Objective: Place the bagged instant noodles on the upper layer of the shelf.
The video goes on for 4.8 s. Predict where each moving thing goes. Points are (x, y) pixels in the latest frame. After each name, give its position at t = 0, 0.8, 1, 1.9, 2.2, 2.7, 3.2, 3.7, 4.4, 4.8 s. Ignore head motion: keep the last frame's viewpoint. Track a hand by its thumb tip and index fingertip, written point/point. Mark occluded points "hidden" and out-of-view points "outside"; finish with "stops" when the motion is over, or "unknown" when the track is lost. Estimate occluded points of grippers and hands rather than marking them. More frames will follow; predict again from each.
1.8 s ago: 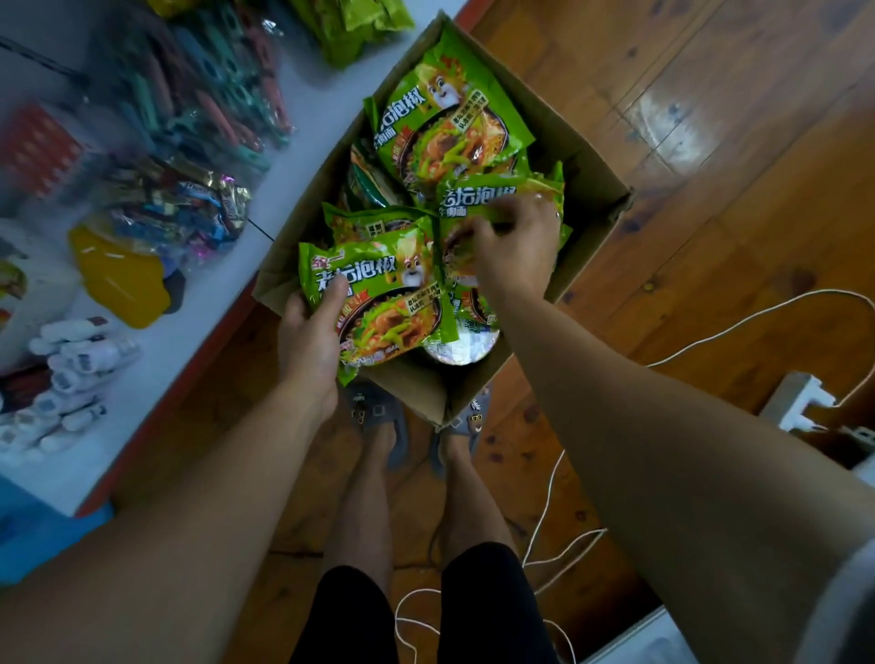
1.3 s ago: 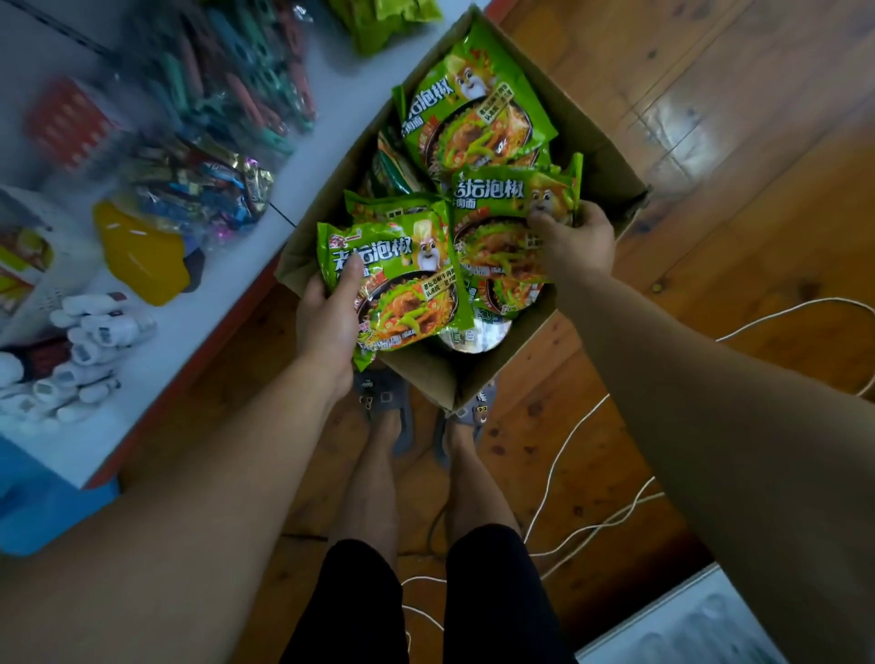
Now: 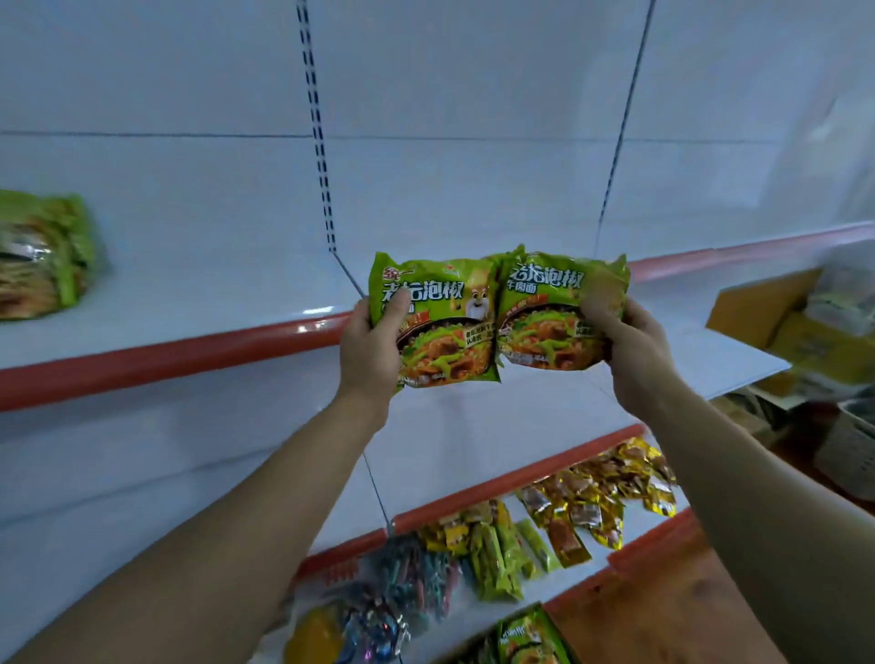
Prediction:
green instant noodle bag: (437, 320) (195, 232) (197, 236) (188, 244) (178, 240) (157, 229) (141, 225) stops
green instant noodle bag: (558, 312) (290, 218) (285, 218) (286, 229) (277, 226) (268, 224) (251, 216) stops
left hand: (406, 291)/(413, 293) (86, 168)/(89, 177) (89, 174)/(85, 180) (182, 256)/(177, 194) (167, 254)/(164, 192) (179, 229)/(176, 200) (319, 226)/(327, 228) (532, 408)/(531, 409) (486, 616)/(478, 627) outside
right hand: (580, 305)/(578, 297) (281, 192)/(287, 188) (274, 198)/(280, 193) (280, 221)/(289, 209) (275, 218)/(288, 210) (287, 223)/(305, 213) (397, 213)/(403, 216) (586, 337)/(588, 344) (565, 568)/(570, 583) outside

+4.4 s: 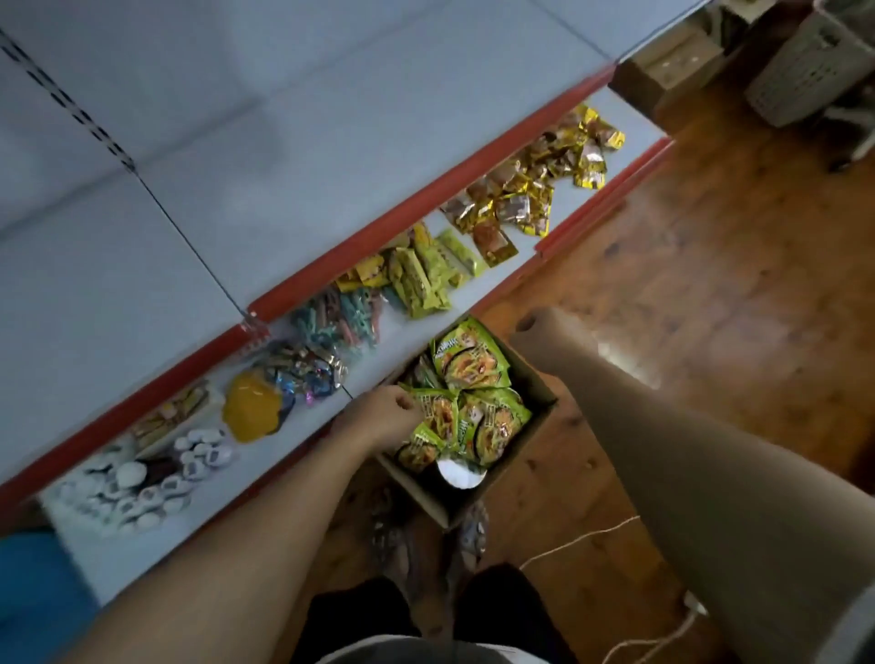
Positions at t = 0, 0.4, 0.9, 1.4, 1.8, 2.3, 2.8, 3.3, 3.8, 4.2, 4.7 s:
green instant noodle bag: (418, 449) (418, 449) (414, 445) (413, 443) (410, 432) (377, 398) hidden hidden hidden hidden hidden
green instant noodle bag: (435, 415) (435, 415) (427, 416) (427, 418) (446, 397) (484, 364) outside hidden hidden hidden hidden
left hand: (421, 410)/(413, 423) (427, 442)/(418, 436) (409, 448)/(391, 418) (407, 451)/(393, 424) (400, 438)/(384, 411) (370, 407)/(346, 382) (20, 139)/(13, 68) unknown
right hand: (514, 335)/(521, 350) (466, 418)/(468, 411) (436, 416)/(454, 399) (435, 423)/(444, 415) (456, 408)/(467, 405) (505, 363)/(514, 360) outside unknown

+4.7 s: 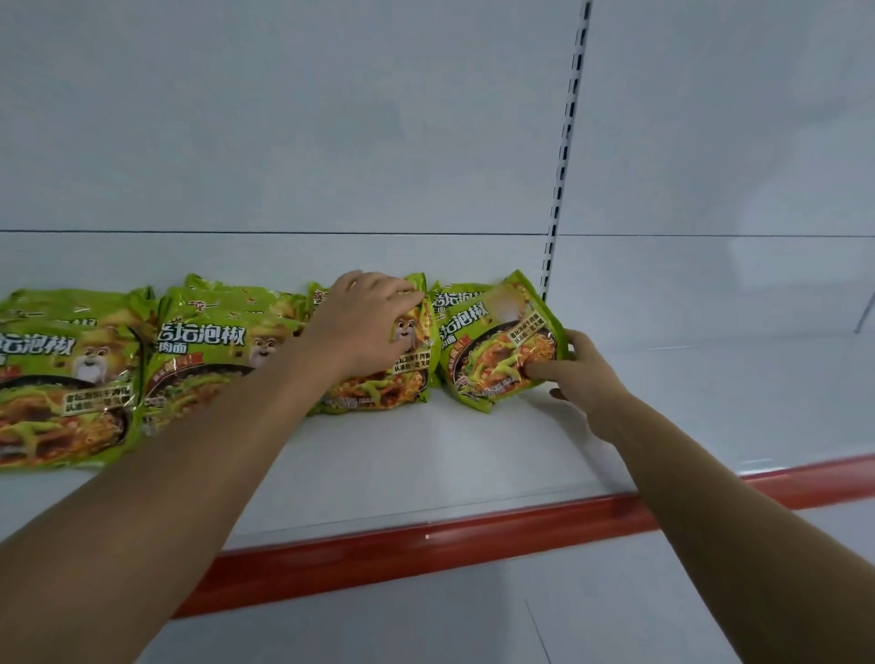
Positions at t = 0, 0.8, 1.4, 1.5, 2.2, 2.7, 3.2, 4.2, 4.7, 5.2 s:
left hand: (417, 332)/(425, 281) (427, 358)/(419, 282) (448, 336)/(433, 288) (476, 329)/(462, 293) outside outside outside outside outside outside
right hand: (521, 367)/(545, 337) (497, 365)/(528, 351) (521, 357)/(552, 344) (549, 354)/(571, 347) outside outside outside outside outside outside

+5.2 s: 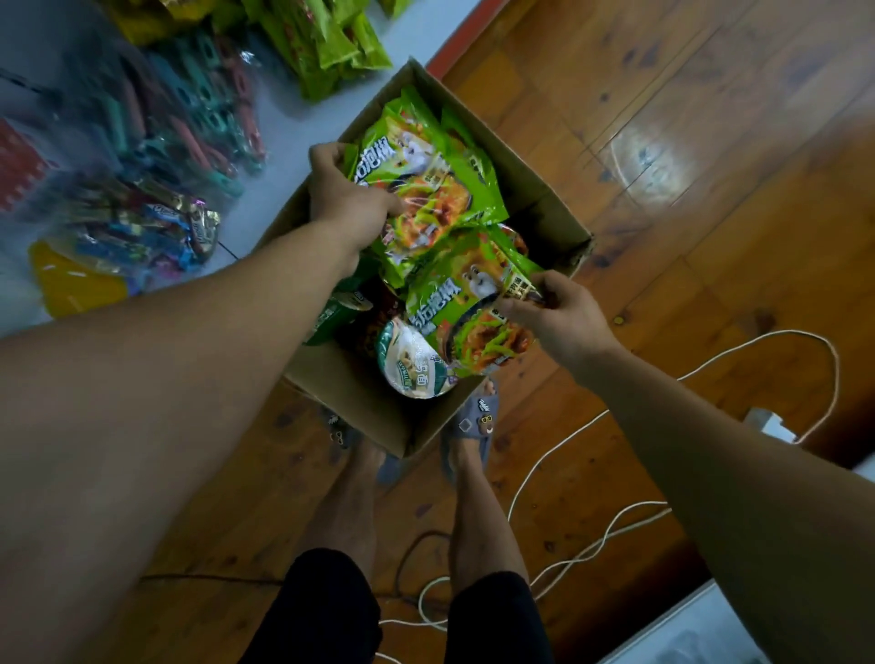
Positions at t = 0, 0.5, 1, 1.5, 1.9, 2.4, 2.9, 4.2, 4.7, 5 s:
green instant noodle bag: (421, 185) (236, 60) hidden hidden hidden hidden hidden hidden hidden hidden
green instant noodle bag: (472, 304) (465, 257) hidden hidden hidden hidden hidden hidden hidden hidden
left hand: (404, 201)/(353, 157) (201, 137)/outside unknown
right hand: (497, 295)/(510, 290) (529, 245)/(549, 241) unknown

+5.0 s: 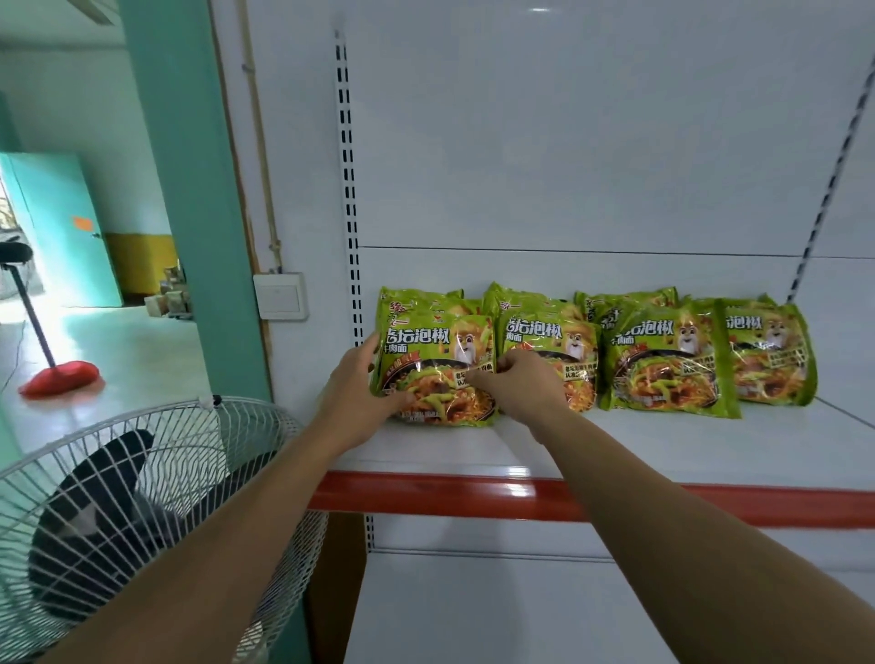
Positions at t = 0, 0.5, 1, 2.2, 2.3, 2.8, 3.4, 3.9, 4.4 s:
left hand: (419, 393)/(378, 328) (512, 350)/(508, 339) outside outside outside outside outside outside outside
right hand: (468, 370)/(499, 382) (577, 355)/(587, 372) outside outside outside outside outside outside outside

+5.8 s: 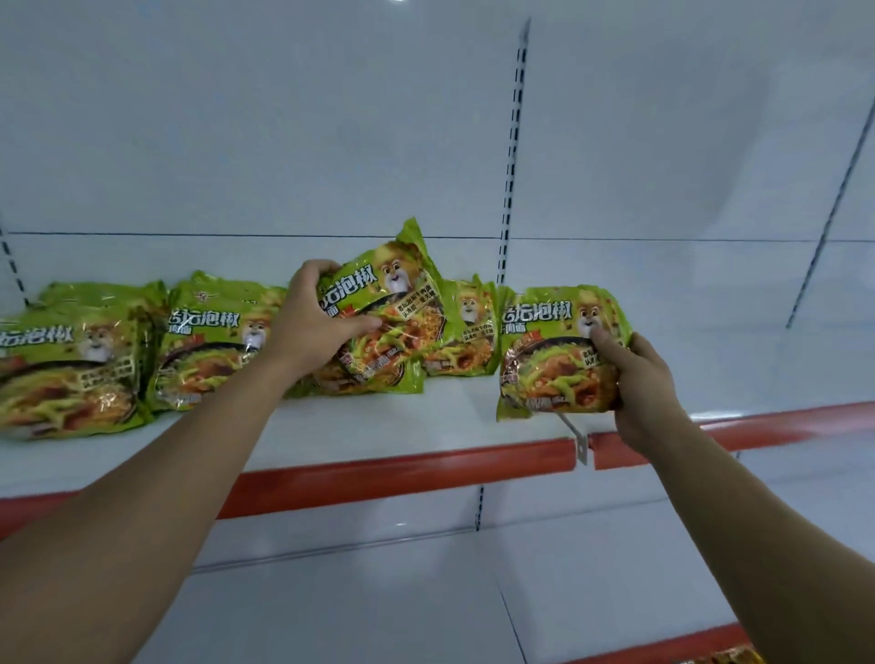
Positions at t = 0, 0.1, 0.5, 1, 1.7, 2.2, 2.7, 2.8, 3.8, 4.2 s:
green instant noodle bag: (379, 304) (375, 321) (360, 344) (354, 346) (337, 344) hidden hidden hidden hidden hidden
green instant noodle bag: (562, 352) (542, 336) (470, 329) (460, 338) (447, 320) (447, 320) hidden hidden hidden hidden
left hand: (381, 323)/(340, 270) (373, 337)/(343, 280) (358, 355)/(343, 288) (354, 353)/(354, 286) (520, 350)/(520, 332) (764, 566)/(760, 546) outside outside outside outside
right hand: (586, 330)/(589, 329) (565, 319)/(571, 318) (486, 311)/(496, 310) (474, 325)/(502, 335) (583, 344)/(596, 334) (825, 496)/(849, 494) outside outside outside outside

